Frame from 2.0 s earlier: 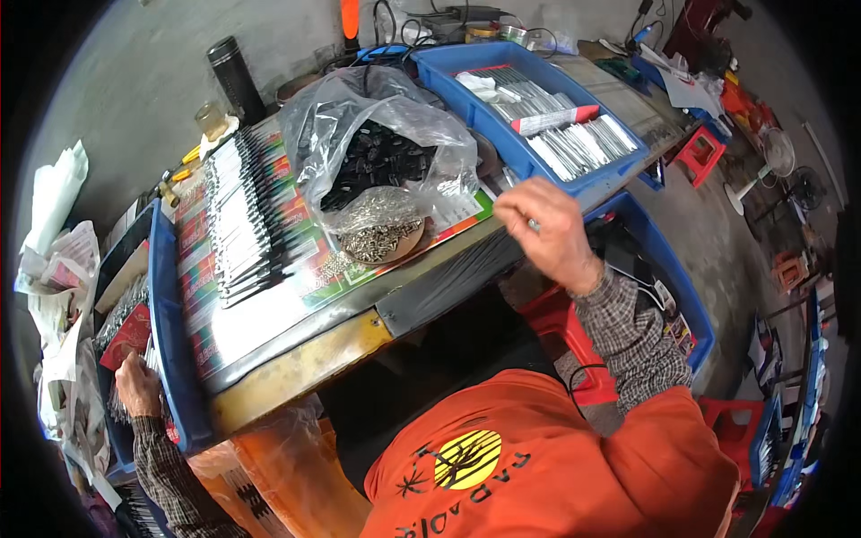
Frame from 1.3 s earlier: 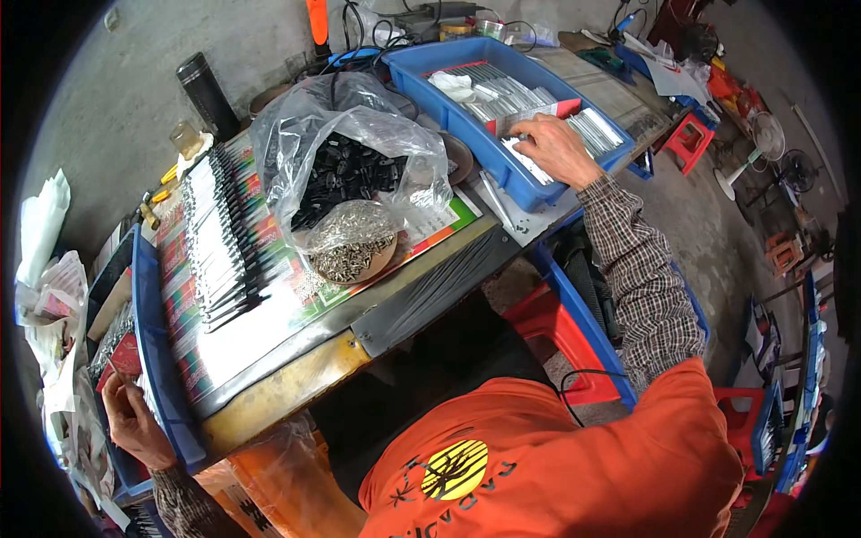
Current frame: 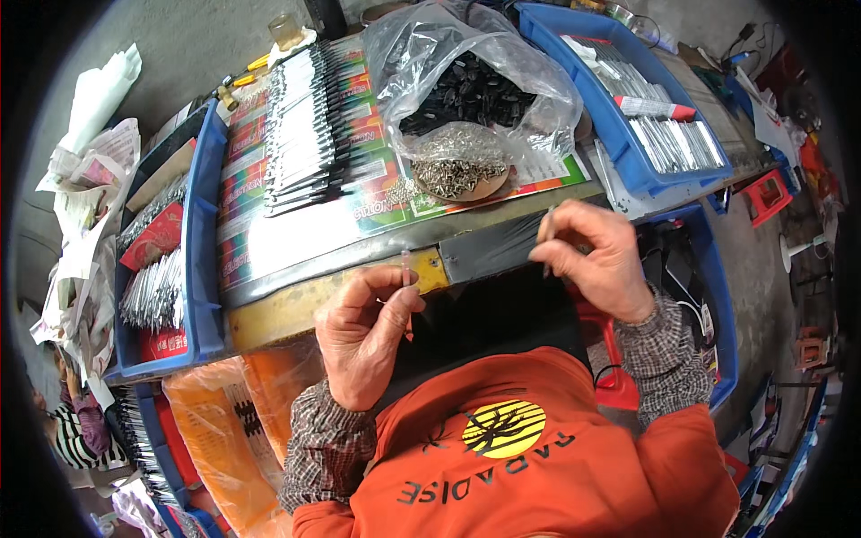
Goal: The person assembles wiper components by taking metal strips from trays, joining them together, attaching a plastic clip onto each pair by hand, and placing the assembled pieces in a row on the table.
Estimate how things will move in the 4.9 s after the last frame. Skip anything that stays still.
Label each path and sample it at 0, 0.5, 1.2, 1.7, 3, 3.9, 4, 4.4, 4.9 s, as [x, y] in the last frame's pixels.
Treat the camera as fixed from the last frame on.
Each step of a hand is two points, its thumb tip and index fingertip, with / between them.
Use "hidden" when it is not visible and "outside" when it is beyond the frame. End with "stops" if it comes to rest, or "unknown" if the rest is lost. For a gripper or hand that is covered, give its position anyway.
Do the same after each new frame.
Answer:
thin metal strip: [408, 289] [437, 311] [444, 295] [443, 293] [451, 300] [416, 288] stops
thin metal strip: [549, 239] [460, 301] [455, 299] [453, 295] [455, 302] [419, 291] stops
left hand: [409, 288]/[408, 276] [438, 303]/[440, 295] [447, 309]/[452, 298] [447, 308]/[451, 300] [455, 307]/[451, 292] [412, 295]/[408, 284] stops
right hand: [534, 253]/[543, 240] [451, 320]/[440, 275] [447, 324]/[438, 275] [447, 327]/[434, 275] [465, 292]/[462, 278] [486, 113]/[476, 98] [480, 116]/[469, 102] [474, 109]/[462, 102] [472, 112]/[468, 102]

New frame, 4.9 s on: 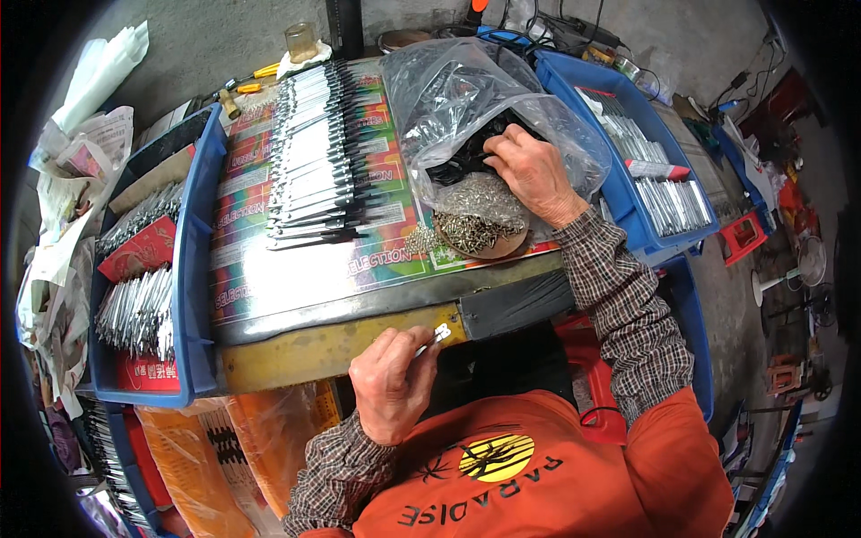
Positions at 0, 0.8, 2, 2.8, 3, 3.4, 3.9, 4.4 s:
thin metal strip: [435, 336] [451, 350] [463, 379] [471, 385] hidden hidden hidden hidden
thin metal strip: [437, 339] [454, 352] [465, 381] [473, 387] hidden hidden hidden hidden
black plastic clip: hidden [493, 312] [480, 370] [482, 378] stops
left hand: [429, 346]/[428, 335] [447, 360]/[444, 349] [463, 383]/[465, 373] [466, 389]/[469, 379] [465, 392]/[466, 381] [470, 402]/[470, 391] [465, 400]/[469, 387] [464, 397]/[466, 384]
right hand: [491, 161]/[489, 151] [499, 321]/[489, 303] [487, 365]/[476, 359] [483, 385]/[479, 372] [482, 386]/[478, 369] [489, 396]/[482, 381] [488, 390]/[483, 383] [485, 388]/[479, 379]

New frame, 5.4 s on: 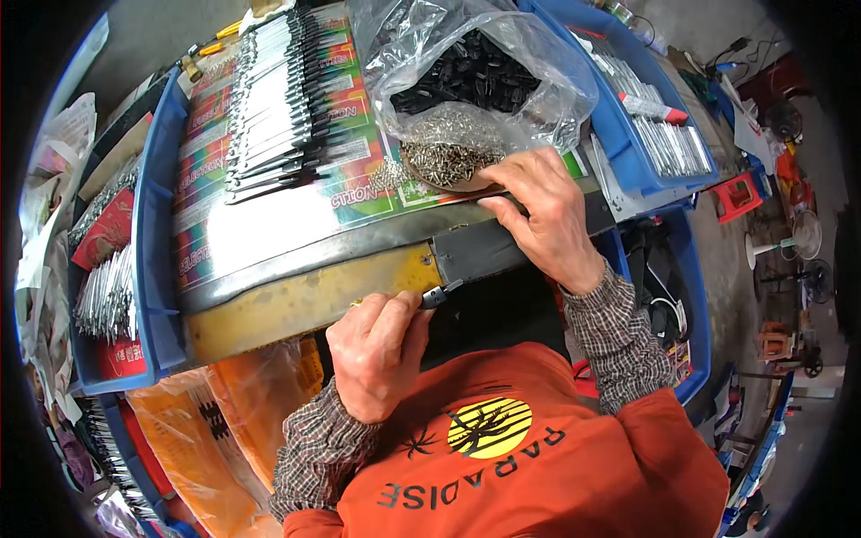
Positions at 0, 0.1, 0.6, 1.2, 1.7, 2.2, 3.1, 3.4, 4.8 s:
black plastic clip: [437, 295] [430, 291] [427, 291] [433, 300] [444, 313] [442, 314] [449, 313] [451, 300] [448, 287]
small metal rivet: hidden hidden hidden [459, 243] [440, 308] [441, 309] hidden hidden hidden
left hand: [415, 312]/[413, 301] [410, 310]/[409, 296] [410, 308]/[405, 294] [418, 321]/[412, 307] [435, 330]/[431, 313] [434, 326]/[430, 308] [433, 323]/[437, 306] [430, 321]/[434, 304] [430, 304]/[431, 289]
right hand: [490, 205]/[492, 177] [483, 199]/[482, 167] [471, 195]/[478, 179] [468, 239]/[473, 230] [451, 306]/[456, 296] [448, 311]/[455, 298] [451, 300]/[448, 312] [452, 300]/[440, 306] [457, 270]/[453, 275]

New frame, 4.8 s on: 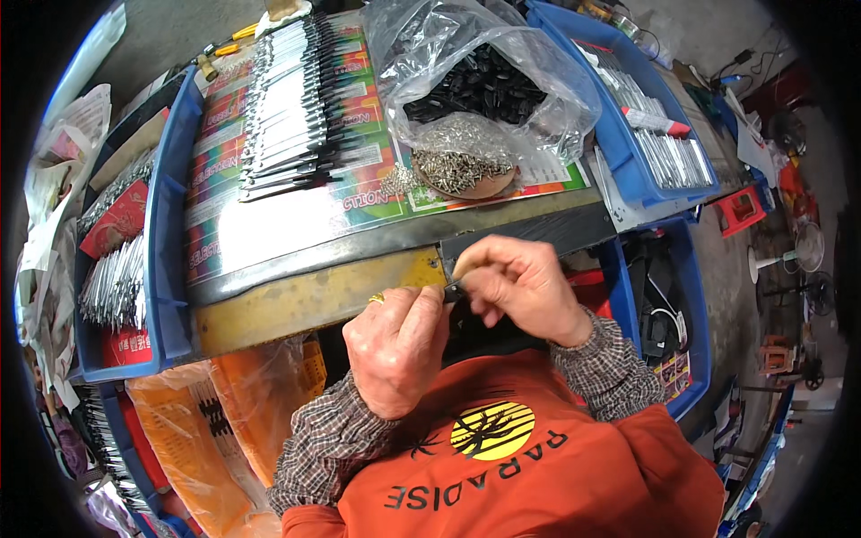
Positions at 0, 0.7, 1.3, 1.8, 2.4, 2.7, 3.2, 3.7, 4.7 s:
black plastic clip: [453, 291] [432, 288] [440, 297] [446, 304] [442, 303] [445, 298] [444, 297] [453, 299] [449, 313]
small metal rivet: hidden hidden [469, 261] [451, 302] [446, 309] hidden hidden hidden [449, 316]
left hand: [436, 306]/[437, 291] [413, 306]/[412, 292] [425, 319]/[420, 305] [435, 325]/[431, 311] [437, 320]/[432, 306] [434, 316]/[433, 302] [432, 317]/[431, 300] [429, 319]/[430, 303] [433, 327]/[431, 316]
right hand: [463, 274]/[459, 279] [488, 204]/[493, 183] [479, 258]/[484, 251] [458, 306]/[467, 297] [454, 310]/[459, 298] [453, 307]/[461, 299] [450, 307]/[458, 297] [456, 309]/[450, 278] [456, 316]/[445, 302]

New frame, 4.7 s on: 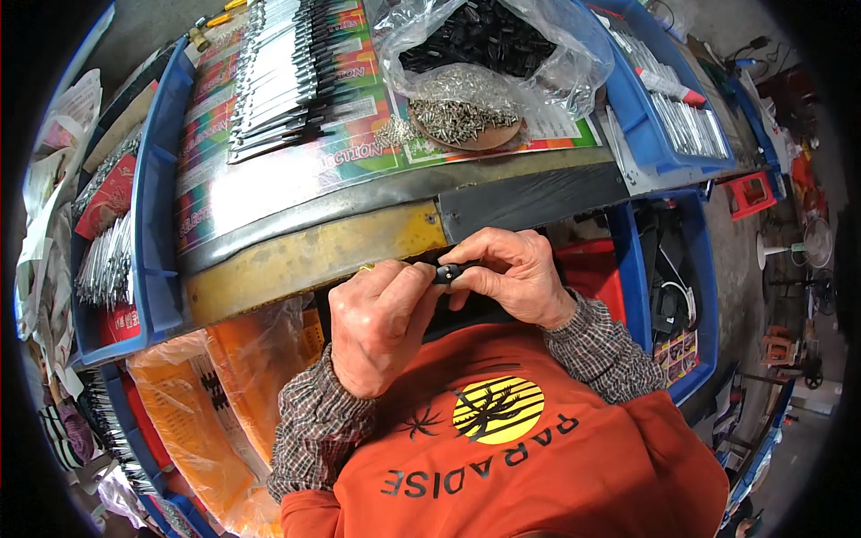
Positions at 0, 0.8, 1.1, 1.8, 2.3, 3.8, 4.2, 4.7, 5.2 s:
thin metal strip: hidden hidden hidden hidden hidden [287, 165] [250, 111] hidden hidden
thin metal strip: hidden hidden hidden hidden hidden [289, 168] [251, 114] hidden hidden
black plastic clip: [448, 273] [449, 270] [450, 271] [444, 267] [447, 273] [307, 153] [267, 96] [286, 23] outside
left hand: [431, 288]/[427, 275] [423, 287]/[425, 271] [426, 290]/[428, 275] [433, 286]/[434, 269] [433, 288]/[432, 277] [297, 172]/[287, 161] [245, 113]/[249, 102] [271, 36]/[273, 26] outside
right hand: [456, 277]/[444, 261] [453, 284]/[438, 261] [457, 272]/[440, 260] [447, 268]/[446, 259] [457, 257]/[444, 265] [463, 209]/[460, 188] [460, 213]/[461, 200] [464, 230]/[463, 209] [468, 255]/[468, 233]

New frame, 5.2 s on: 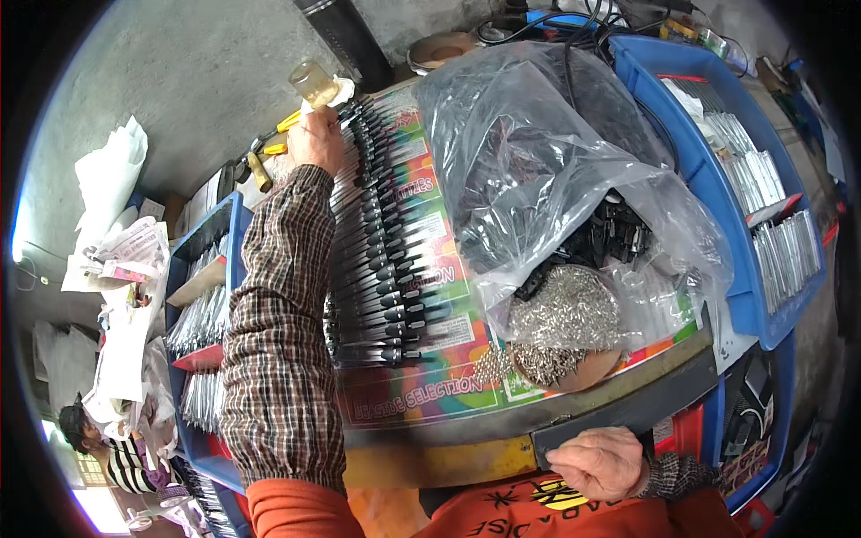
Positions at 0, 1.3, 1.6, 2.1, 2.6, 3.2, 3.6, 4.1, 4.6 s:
thin metal strip: hidden hidden hidden hidden hidden [218, 351] [197, 360] [239, 384] [313, 398]
left hand: [332, 123]/[332, 116] [315, 152]/[319, 135] [236, 265]/[234, 258] [237, 378]/[229, 375] [224, 376]/[220, 374] [213, 366]/[206, 367] [200, 372]/[195, 366] [253, 402]/[250, 396] [318, 416]/[315, 415]
right hand: [552, 461]/[553, 452] [562, 447]/[563, 440] [575, 432]/[575, 426] [571, 420]/[572, 412] [582, 428]/[578, 424] [763, 317]/[763, 310] [757, 236]/[751, 216] [750, 233]/[750, 215] [754, 232]/[758, 217]

